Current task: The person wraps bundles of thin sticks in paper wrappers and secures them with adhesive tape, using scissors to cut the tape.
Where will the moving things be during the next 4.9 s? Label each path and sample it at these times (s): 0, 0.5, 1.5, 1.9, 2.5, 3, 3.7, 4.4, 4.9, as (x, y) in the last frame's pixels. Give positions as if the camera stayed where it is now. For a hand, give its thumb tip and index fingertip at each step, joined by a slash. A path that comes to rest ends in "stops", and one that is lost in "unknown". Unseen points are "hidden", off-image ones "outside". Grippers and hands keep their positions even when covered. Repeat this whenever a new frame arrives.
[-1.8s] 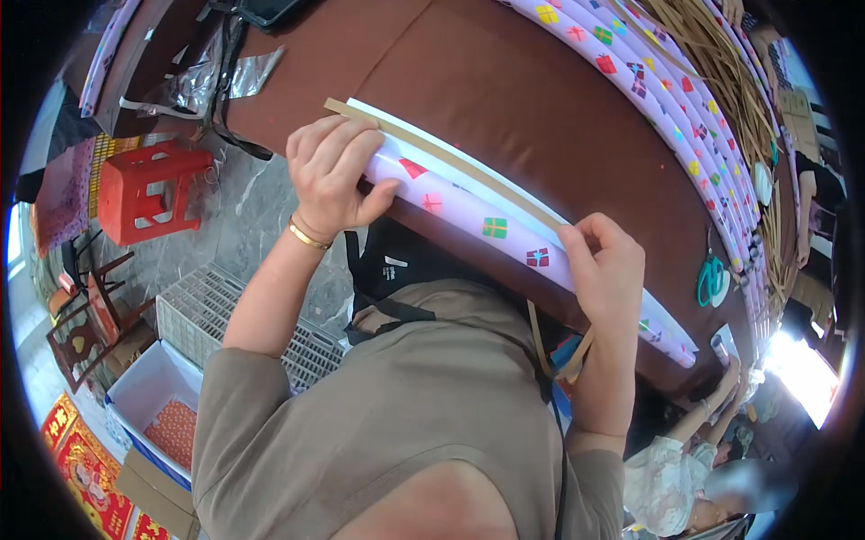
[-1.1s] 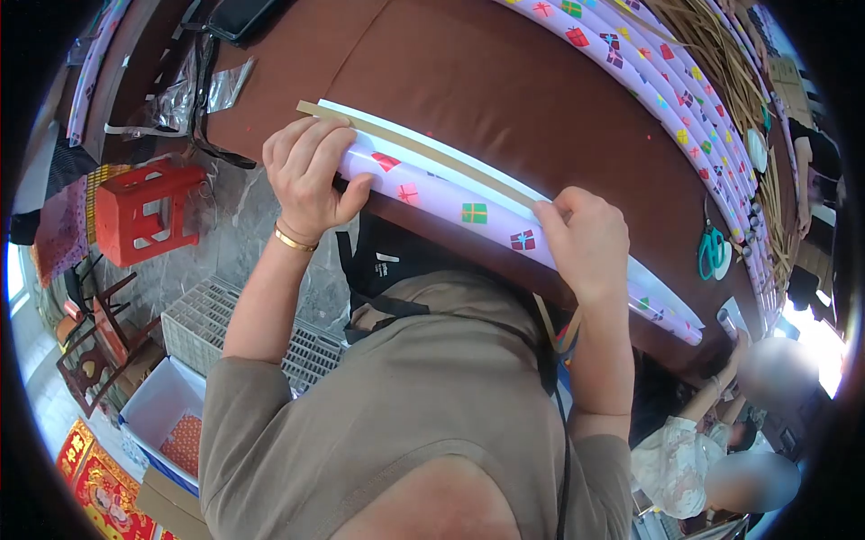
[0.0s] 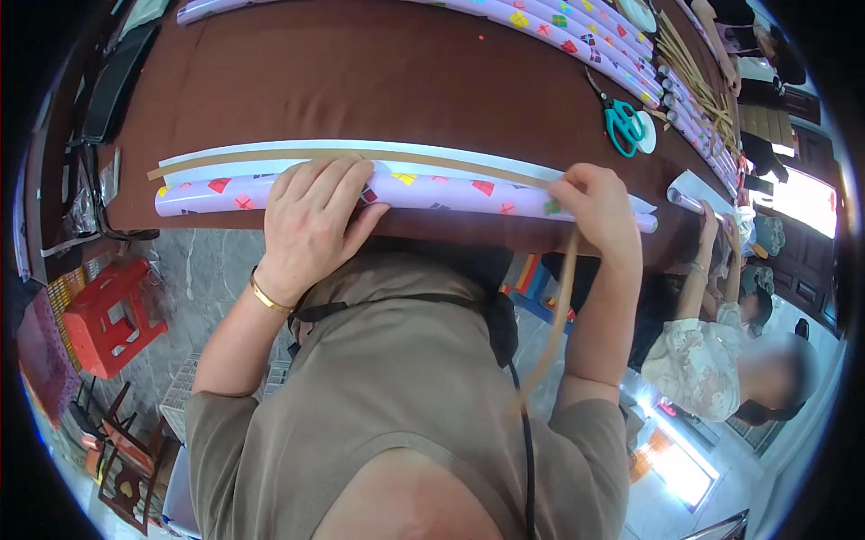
purple patterned wrapping paper roll: (399, 190) (409, 190) (421, 193) (432, 195) (477, 198) (469, 200) (478, 201) (488, 200) (488, 201)
long brown paper strip: (395, 157) (404, 157) (417, 162) (426, 165) (455, 173) (441, 173) (465, 170) stops
left hand: (377, 202)/(367, 165) (376, 201)/(369, 163) (492, 235)/(518, 197) (503, 232)/(532, 196) (507, 228)/(534, 192) (507, 228)/(536, 194) (511, 226)/(536, 195) stops
right hand: (555, 186)/(564, 185) (565, 180)/(575, 186) (533, 181)/(545, 185) (604, 211)/(606, 211) (639, 220)/(642, 226) (642, 220)/(651, 216) (584, 203)/(645, 162) (652, 222)/(649, 211) (643, 216)/(639, 212)

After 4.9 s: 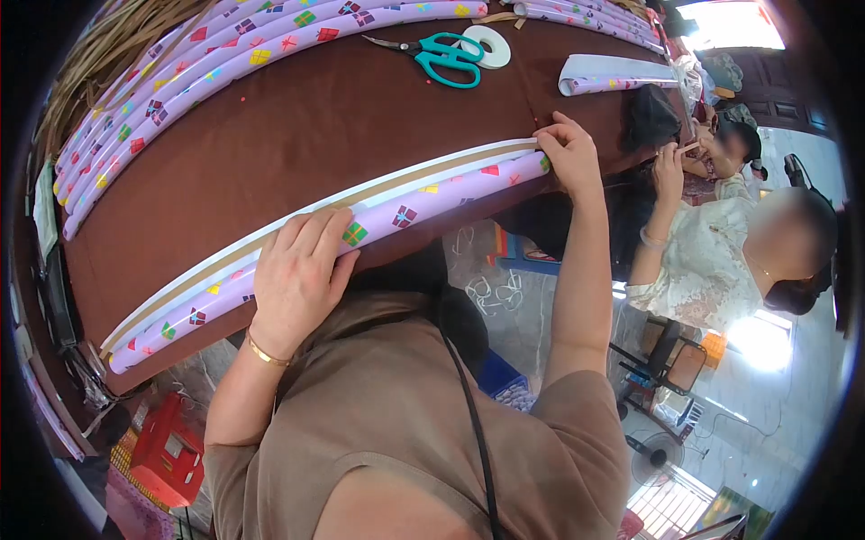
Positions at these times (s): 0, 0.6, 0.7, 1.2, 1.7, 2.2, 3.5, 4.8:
purple patterned wrapping paper roll: (297, 255) (291, 259) (290, 260) (289, 264) (289, 267) (253, 274) (267, 244) (218, 259)
long brown paper strip: (286, 227) (282, 230) (281, 230) (280, 235) (277, 239) (240, 252) (257, 230) (206, 241)
left hand: (348, 251)/(346, 212) (344, 254)/(340, 217) (344, 255)/(339, 218) (342, 259)/(339, 222) (340, 261)/(337, 225) (328, 269)/(320, 248) (170, 326)/(152, 315) (168, 306)/(161, 300)
right hand: (541, 136)/(539, 133) (540, 138)/(534, 138) (543, 136)/(540, 136) (539, 143)/(538, 138) (546, 147)/(541, 145) (419, 227)/(404, 195) (399, 189)/(401, 164) (430, 144)/(418, 135)

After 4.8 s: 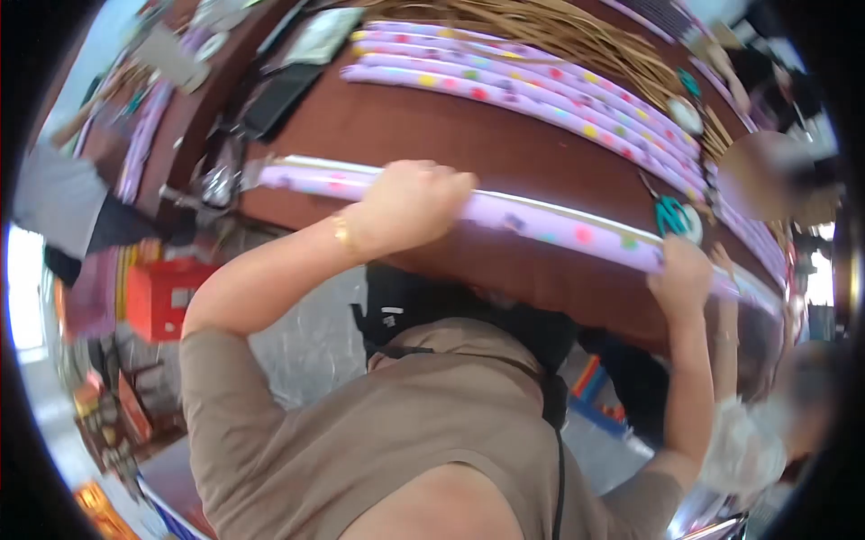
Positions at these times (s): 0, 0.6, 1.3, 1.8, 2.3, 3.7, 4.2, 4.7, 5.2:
purple patterned wrapping paper roll: (514, 219) (477, 241) (490, 255) (519, 262) (516, 255) (513, 263) (482, 252) (468, 231) (513, 213)
long brown paper strip: (518, 201) (482, 224) (495, 237) (525, 246) (521, 242) (519, 243) (483, 235) hidden hidden
left hand: (443, 206)/(448, 196) (465, 259)/(441, 227) (464, 263)/(462, 229) (460, 254)/(475, 228) (456, 236)/(458, 225) (471, 270)/(469, 236) (470, 269)/(470, 239) (481, 245)/(472, 217) (492, 226)/(495, 197)
right hand: (659, 261)/(663, 251) (590, 300)/(617, 281) (586, 302)/(613, 282) (587, 305)/(611, 281) (600, 302)/(612, 287) (578, 300)/(607, 282) (585, 300)/(609, 278) (595, 268)/(617, 225) (633, 210)/(652, 187)

